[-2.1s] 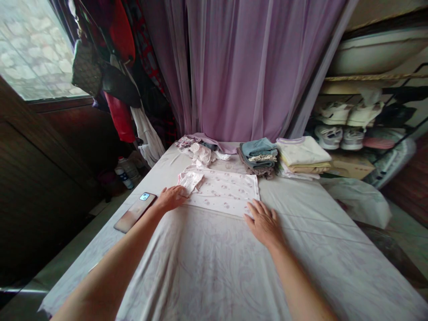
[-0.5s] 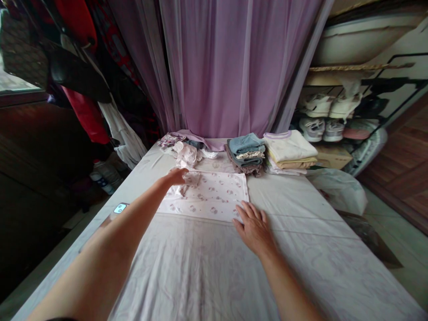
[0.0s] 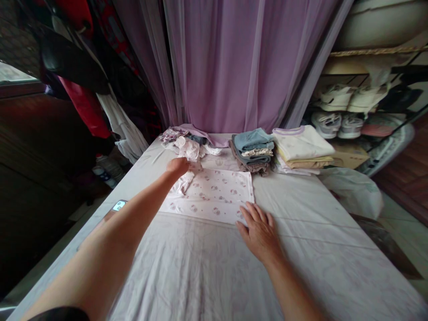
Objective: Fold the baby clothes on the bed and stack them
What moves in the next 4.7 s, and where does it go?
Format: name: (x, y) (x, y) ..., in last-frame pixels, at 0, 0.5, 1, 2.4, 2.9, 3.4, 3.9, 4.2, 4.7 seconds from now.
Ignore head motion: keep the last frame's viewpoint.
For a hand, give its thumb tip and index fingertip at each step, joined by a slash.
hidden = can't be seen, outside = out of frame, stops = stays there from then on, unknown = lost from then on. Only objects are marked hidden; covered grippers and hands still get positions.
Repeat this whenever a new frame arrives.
left hand: (191, 165)/(188, 167) (191, 161)/(186, 155) (184, 211)/(186, 196) (166, 206)/(167, 193) (171, 220)/(176, 209) (154, 211)/(161, 211) (146, 214)/(151, 216) (162, 215)/(171, 211) (183, 220)/(188, 214)
right hand: (240, 221)/(239, 208) (240, 220)/(239, 208) (236, 219)/(235, 207) (237, 220)/(241, 207) (249, 227)/(245, 218) (252, 221)/(248, 219) (254, 233)/(251, 233) (232, 226)/(226, 221) (229, 217)/(226, 209)

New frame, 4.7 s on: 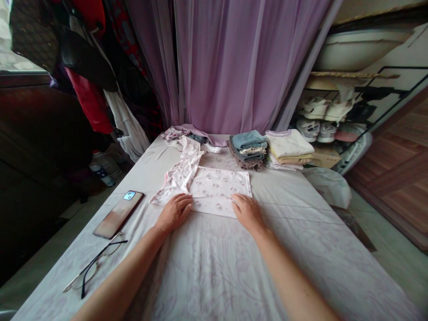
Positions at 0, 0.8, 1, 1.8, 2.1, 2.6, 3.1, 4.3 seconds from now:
left hand: (192, 205)/(195, 202) (191, 205)/(197, 203) (191, 206)/(197, 203) (185, 205)/(190, 204) (187, 208)/(190, 207) (190, 212)/(192, 199) (192, 212)/(194, 198) (184, 201)/(189, 197)
right hand: (232, 203)/(228, 198) (227, 206)/(227, 207) (213, 203)/(213, 200) (187, 189)/(189, 192) (185, 187)/(187, 189) (197, 187)/(196, 189) (207, 194)/(206, 197) (251, 209)/(252, 204)

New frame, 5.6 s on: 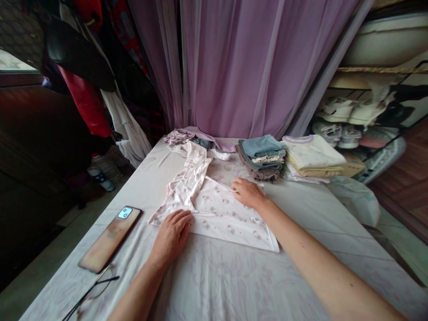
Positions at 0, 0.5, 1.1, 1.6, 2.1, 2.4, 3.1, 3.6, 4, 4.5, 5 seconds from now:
pale pink printed long-sleeve baby shirt: (217, 207) (217, 206) (216, 207) (216, 205) (215, 206) (216, 202) (205, 193) (237, 185) (233, 192) (229, 175) (231, 169)
left hand: (189, 224)/(195, 218) (190, 225)/(195, 219) (193, 230)/(193, 228) (193, 220)/(196, 219) (205, 217)/(204, 218) (200, 210)/(199, 213) (156, 176)/(157, 175) (234, 158)/(238, 148) (219, 232)/(216, 226) (200, 191)/(199, 197) (201, 151)/(186, 157)
right hand: (235, 190)/(233, 192) (228, 186)/(227, 187) (231, 181)/(228, 182) (230, 182)/(230, 184) (232, 186)/(228, 185) (246, 221)/(244, 217) (254, 204)/(252, 204) (274, 198)/(271, 192) (267, 220)/(260, 206) (271, 190)/(259, 186) (272, 174)/(269, 174)

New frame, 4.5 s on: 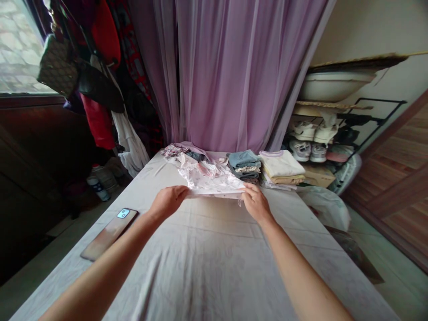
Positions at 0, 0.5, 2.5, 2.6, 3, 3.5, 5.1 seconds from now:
pale pink printed long-sleeve baby shirt: (211, 180) (212, 175) (200, 179) (200, 177) (206, 144) (202, 190) (201, 194)
left hand: (187, 192)/(187, 197) (188, 160)/(177, 165) unknown
right hand: (244, 192)/(236, 190) (247, 180)/(244, 181) (251, 137)/(248, 138) (249, 133)/(244, 133) (254, 147)/(247, 141) (246, 220)/(235, 217) (223, 198)/(220, 201)

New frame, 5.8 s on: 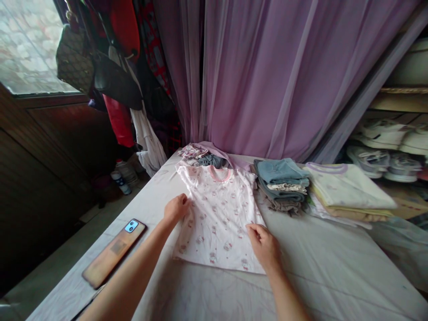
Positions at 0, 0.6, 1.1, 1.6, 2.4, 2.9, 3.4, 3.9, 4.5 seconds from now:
pale pink printed long-sleeve baby shirt: (219, 212) (219, 212) (219, 213) (220, 212) (221, 213) (221, 211) (220, 213) (219, 233) (217, 212)
left hand: (188, 202)/(187, 205) (188, 194)/(186, 198) (177, 177)/(181, 167) (193, 159)/(194, 155) (191, 196)/(187, 198) (182, 203)/(184, 208) (189, 235)/(183, 211) (177, 265)/(178, 261) (178, 212)/(178, 209)
right hand: (250, 227)/(246, 228) (251, 227)/(246, 228) (250, 226)/(246, 228) (250, 226)/(245, 227) (264, 228)/(259, 224) (272, 243)/(272, 247) (273, 252)/(270, 236) (274, 281)/(271, 279) (266, 233)/(267, 223)

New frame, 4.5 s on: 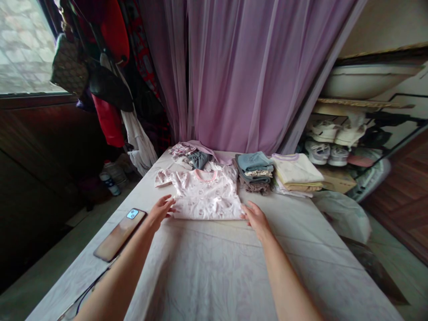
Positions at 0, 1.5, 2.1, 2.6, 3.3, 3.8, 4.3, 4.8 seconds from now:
pale pink printed long-sleeve baby shirt: (205, 196) (205, 201) (206, 201) (206, 205) (214, 200) (206, 199) (208, 198) (204, 198)
left hand: (174, 198)/(173, 197) (208, 218)/(211, 208) (209, 217)/(211, 207) (213, 194)/(214, 191) (225, 181)/(225, 183) (232, 194)/(234, 189) (237, 203)/(237, 193) (224, 214)/(223, 211)
right hand: (243, 207)/(245, 201) (232, 170)/(230, 171) (280, 192)/(284, 191) (282, 200)/(283, 201) (293, 202)/(296, 201) (301, 205)/(301, 206) (279, 200)/(280, 196) (248, 203)/(244, 203)

